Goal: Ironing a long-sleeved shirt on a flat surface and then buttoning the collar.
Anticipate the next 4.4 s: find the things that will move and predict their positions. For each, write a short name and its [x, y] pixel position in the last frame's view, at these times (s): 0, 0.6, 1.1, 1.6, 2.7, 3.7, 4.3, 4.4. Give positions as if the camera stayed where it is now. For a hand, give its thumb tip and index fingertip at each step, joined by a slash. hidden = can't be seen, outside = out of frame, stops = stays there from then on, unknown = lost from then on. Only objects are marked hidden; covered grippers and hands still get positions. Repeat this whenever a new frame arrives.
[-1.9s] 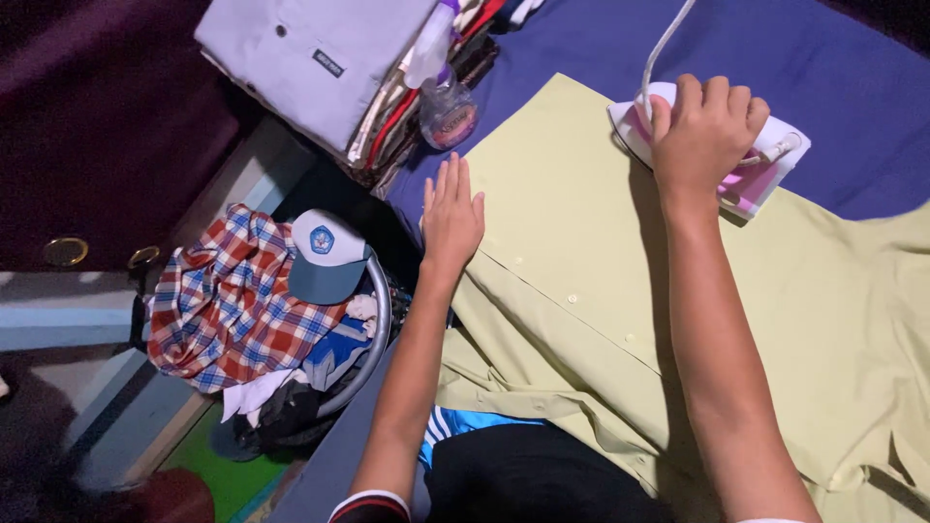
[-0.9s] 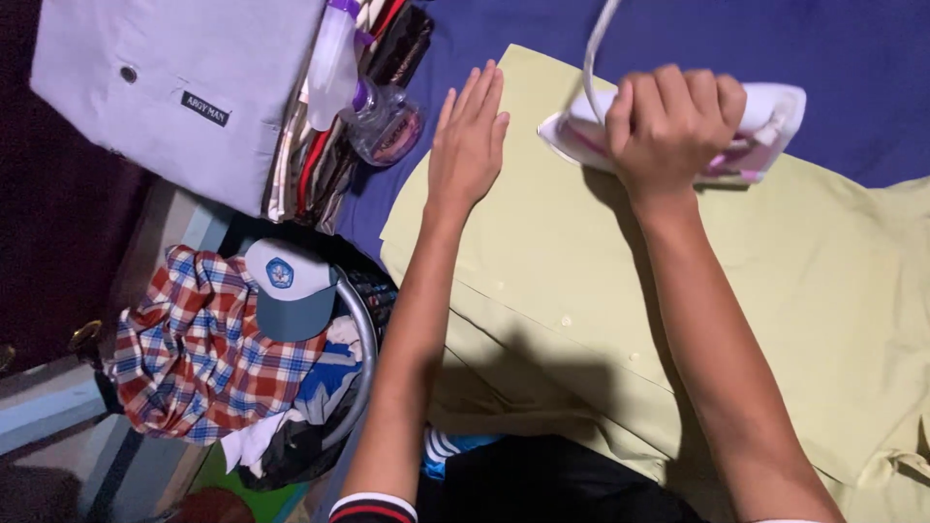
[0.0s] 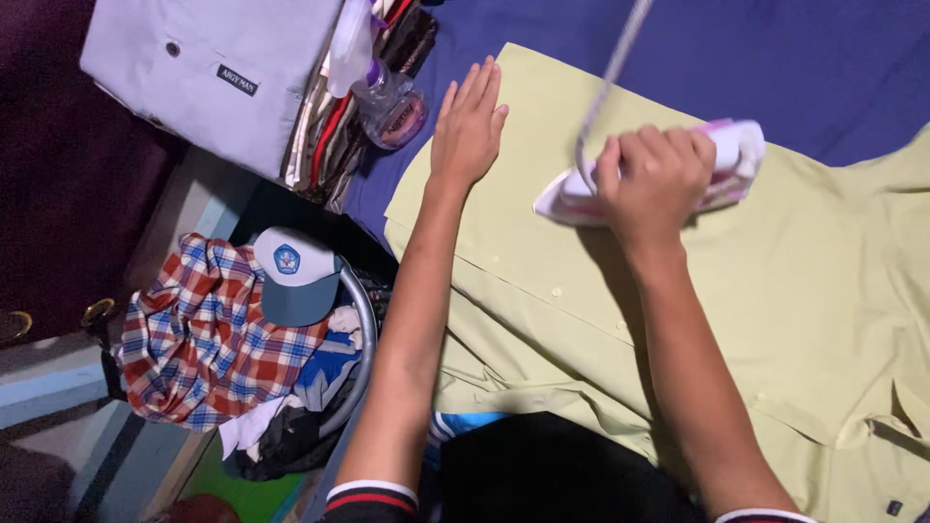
white and pink iron: [654, 177] [761, 258] [634, 281] [569, 257] [757, 160] [679, 234] [531, 202] [531, 177]
left hand: [504, 109]/[494, 65] [508, 112]/[493, 67] [500, 114]/[488, 70] [469, 94]/[485, 78] [484, 112]/[486, 98] [424, 219]/[403, 174] [415, 223]/[398, 189] [416, 222]/[398, 187]
right hand: [620, 144]/[624, 157] [742, 215]/[741, 220] [604, 298]/[595, 249] [542, 264]/[524, 230] [745, 130]/[758, 99] [621, 230]/[644, 196] [476, 206]/[475, 173] [465, 179]/[476, 145]

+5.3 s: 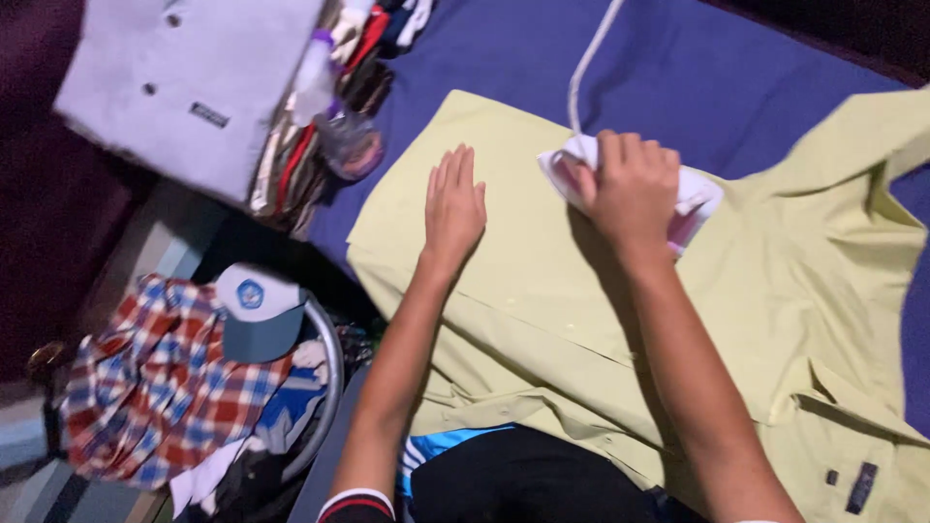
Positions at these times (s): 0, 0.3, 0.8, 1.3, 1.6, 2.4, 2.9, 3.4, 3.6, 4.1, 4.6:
white and pink iron: [634, 190] [628, 193] [529, 137] [538, 134] [548, 141] [565, 168] [735, 227] [784, 297] [814, 283] [815, 286] [787, 285]
left hand: [481, 188]/[466, 150] [470, 145]/[454, 110] [445, 137]/[425, 103] [438, 145]/[440, 114] [440, 142]/[441, 114] [445, 139]/[437, 112] [453, 139]/[439, 113] [456, 140]/[441, 112] stops
right hand: [573, 167]/[606, 146] [574, 169]/[599, 140] [470, 113]/[490, 80] [479, 100]/[502, 70] [490, 113]/[512, 80] [505, 149]/[532, 125] [686, 193]/[726, 178] [744, 263]/[790, 249] [784, 244]/[831, 234] [782, 252]/[825, 243] [762, 247]/[801, 239]

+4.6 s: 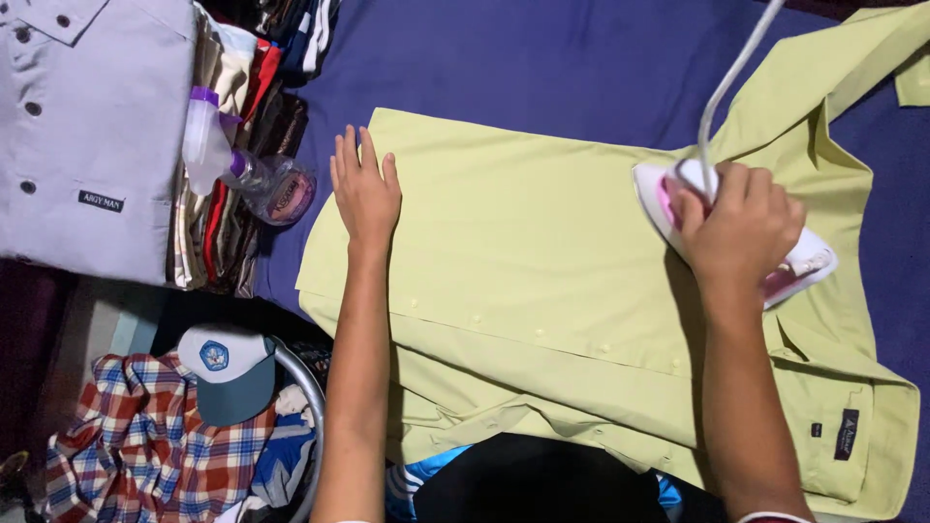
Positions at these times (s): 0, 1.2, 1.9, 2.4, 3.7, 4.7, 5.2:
white and pink iron: [731, 232] [672, 202] [644, 182] [610, 182] [595, 176] [619, 276] [730, 316]
left hand: [388, 155]/[361, 129] [382, 157]/[354, 131] [380, 158]/[350, 132] [433, 176]/[412, 132] [426, 155]/[407, 120] [449, 167]/[414, 121] [450, 168]/[419, 124]
right hand: [701, 199]/[735, 185] [633, 184]/[653, 164] [574, 165]/[600, 144] [550, 153]/[580, 129] [532, 163]/[558, 136] [550, 267]/[581, 239] [670, 305]/[712, 277]

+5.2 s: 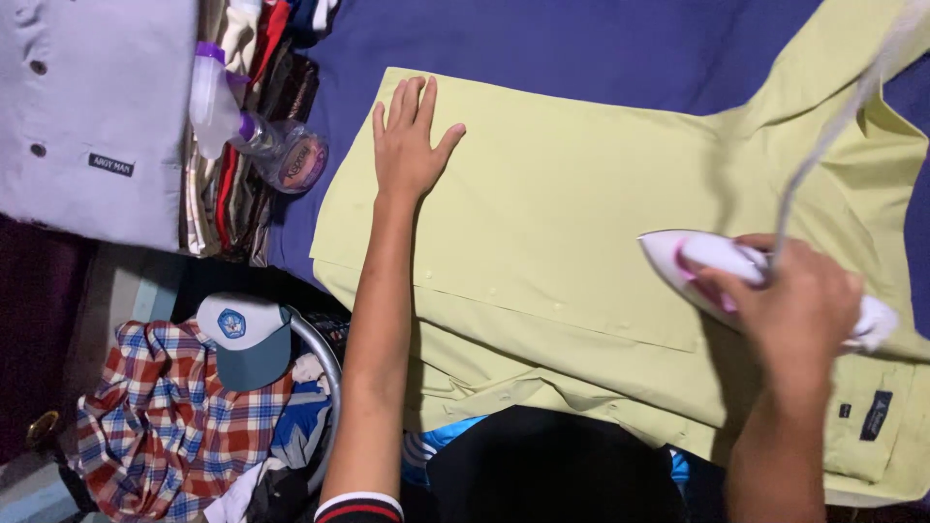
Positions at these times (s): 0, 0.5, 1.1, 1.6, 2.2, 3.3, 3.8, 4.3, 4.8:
white and pink iron: [763, 286] [737, 299] [581, 256] [564, 238] [506, 129] outside outside outside outside
light green long-sleeved shirt: [610, 264] [610, 264] [610, 264] [610, 264] [610, 264] [610, 264] [590, 257] stops
left hand: [463, 128]/[430, 78] [465, 127]/[433, 79] [454, 121]/[434, 85] [443, 114]/[420, 77] [381, 104]/[360, 68] [398, 100]/[379, 79] [399, 110]/[392, 94] stops
right hand: [697, 274]/[745, 245] [687, 318]/[701, 273] [529, 277]/[535, 238] [515, 255]/[518, 217] [461, 151]/[481, 115] outside outside outside outside

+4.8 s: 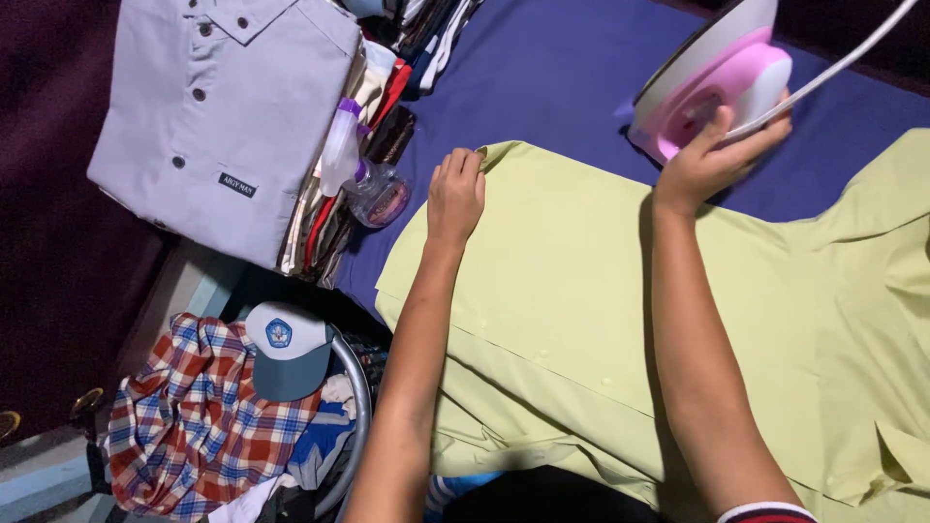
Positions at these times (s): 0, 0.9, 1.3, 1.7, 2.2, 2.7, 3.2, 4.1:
white and pink iron: [709, 87] [620, 23] [630, 39] stops
light green long-sleeved shirt: [647, 343] [637, 346] [631, 335] [644, 330] [667, 357] [611, 439] [656, 435] [661, 423]
left hand: [481, 172]/[481, 156] [476, 173]/[474, 155] [472, 170]/[470, 150] [467, 165]/[466, 140] [361, 261]/[350, 234] [315, 397]/[288, 386] [640, 385]/[623, 352] [596, 417]/[617, 369]
right hand: [728, 107]/[785, 95] [624, 41]/[693, 5] [663, 150]/[699, 97] [846, 348]/[870, 330] [875, 401]/[904, 391] [763, 394]/[779, 388] [804, 515]/[798, 483] [855, 496]/[834, 451]

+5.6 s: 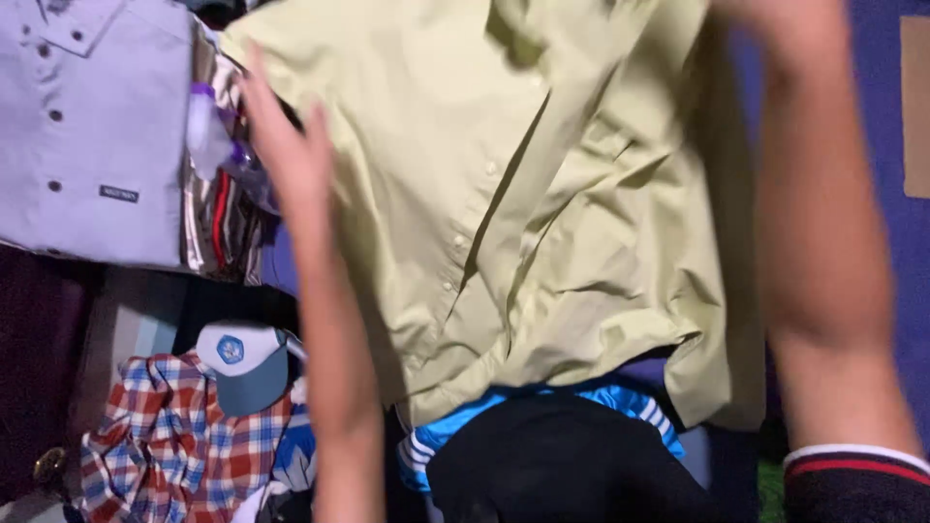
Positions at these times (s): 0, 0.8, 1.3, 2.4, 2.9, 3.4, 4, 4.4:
light green long-sleeved shirt: [530, 196] [531, 218] [530, 211] [541, 214] [554, 228] [630, 265] [620, 261] [622, 263]
left hand: [317, 103]/[250, 46] [452, 235]/[449, 233] [465, 201]/[446, 173] [415, 250]/[406, 244] [471, 395]/[469, 357] [519, 364]/[527, 341] [593, 161]/[579, 147] [602, 133]/[593, 136]
right hand: [608, 29]/outside [797, 166]/[804, 155] [754, 106]/[772, 83] [669, 203]/[683, 196] [736, 266]/[743, 244] [911, 361]/[903, 352] [605, 155]/[627, 157] [629, 156]/[639, 163]

